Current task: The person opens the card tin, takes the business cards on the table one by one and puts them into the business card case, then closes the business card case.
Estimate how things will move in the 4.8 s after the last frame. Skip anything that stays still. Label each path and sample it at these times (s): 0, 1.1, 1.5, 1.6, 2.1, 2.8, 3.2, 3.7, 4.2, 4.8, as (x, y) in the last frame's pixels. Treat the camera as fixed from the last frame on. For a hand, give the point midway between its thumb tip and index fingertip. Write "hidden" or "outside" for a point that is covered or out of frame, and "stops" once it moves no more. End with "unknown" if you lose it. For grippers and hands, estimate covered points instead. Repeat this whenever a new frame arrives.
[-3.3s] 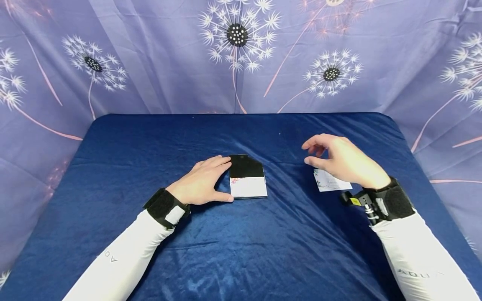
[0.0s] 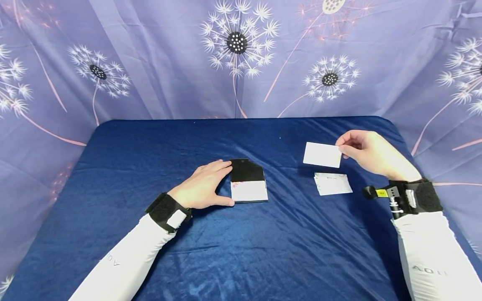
white business card: (322, 155) (284, 150) (265, 154) (261, 156) (249, 166) (247, 173) (247, 181) (248, 190) stops
right hand: (342, 148) (302, 142) (283, 145) (279, 146) (265, 156) (262, 164) (261, 171) (262, 180) (263, 178) (288, 162)

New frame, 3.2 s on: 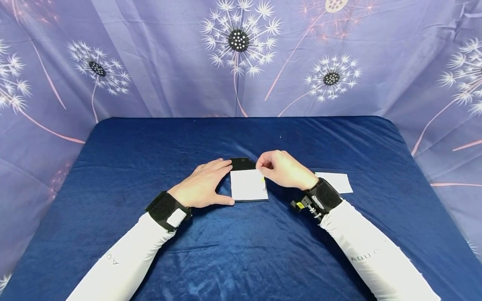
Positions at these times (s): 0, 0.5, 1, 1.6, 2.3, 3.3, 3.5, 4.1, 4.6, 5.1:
white business card: (248, 180) (248, 189) stops
white business card: (332, 181) (332, 181) (332, 181) (332, 181) (332, 181) (333, 182) (334, 181) (333, 180) (328, 174) (310, 170)
right hand: (261, 170) (262, 179) (264, 178) (289, 162) (327, 166) (344, 182) (346, 179) (349, 171) (344, 165) (327, 159)

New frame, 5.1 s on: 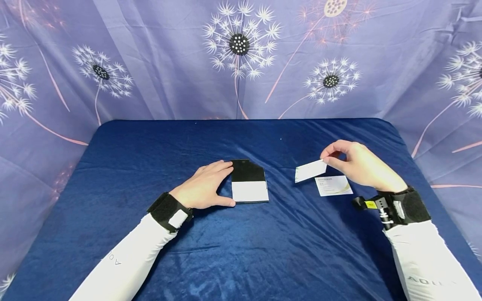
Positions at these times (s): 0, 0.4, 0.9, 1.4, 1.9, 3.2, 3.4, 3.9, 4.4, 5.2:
white business card: (310, 171) (289, 166) (267, 168) (252, 170) (248, 174) (249, 189) stops
right hand: (327, 160) (305, 157) (282, 157) (266, 160) (262, 164) (262, 179) (262, 180) (262, 181) (262, 179) (302, 164)

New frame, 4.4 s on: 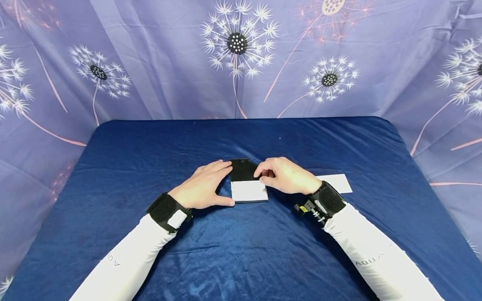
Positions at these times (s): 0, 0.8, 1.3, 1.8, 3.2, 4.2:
white business card with gold mark: (334, 184) (334, 184) (334, 184) (334, 185) (334, 186) (315, 173)
right hand: (261, 178) (301, 163) (327, 166) (342, 179) (346, 175) (331, 162)

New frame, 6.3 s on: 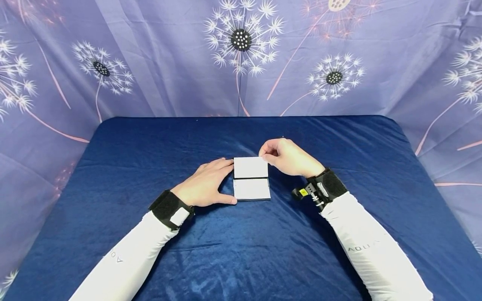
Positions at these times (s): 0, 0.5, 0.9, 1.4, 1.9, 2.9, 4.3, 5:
white business card with gold mark: (251, 167) (250, 172) (250, 179) (251, 183) (252, 188) stops
right hand: (265, 157) (263, 161) (262, 168) (263, 173) (263, 178) (263, 180) (273, 181) (274, 179)

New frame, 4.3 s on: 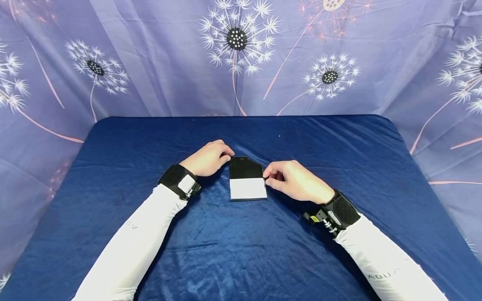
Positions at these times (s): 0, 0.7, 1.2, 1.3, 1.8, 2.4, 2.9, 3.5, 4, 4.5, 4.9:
left hand: (234, 157) (234, 156) (235, 156) (235, 156) (236, 162) (237, 177) (239, 183) stops
right hand: (269, 180) (270, 178) (270, 172) (270, 170) (266, 170) (266, 175) (266, 180) (266, 182) (265, 183) (263, 187) (262, 187)

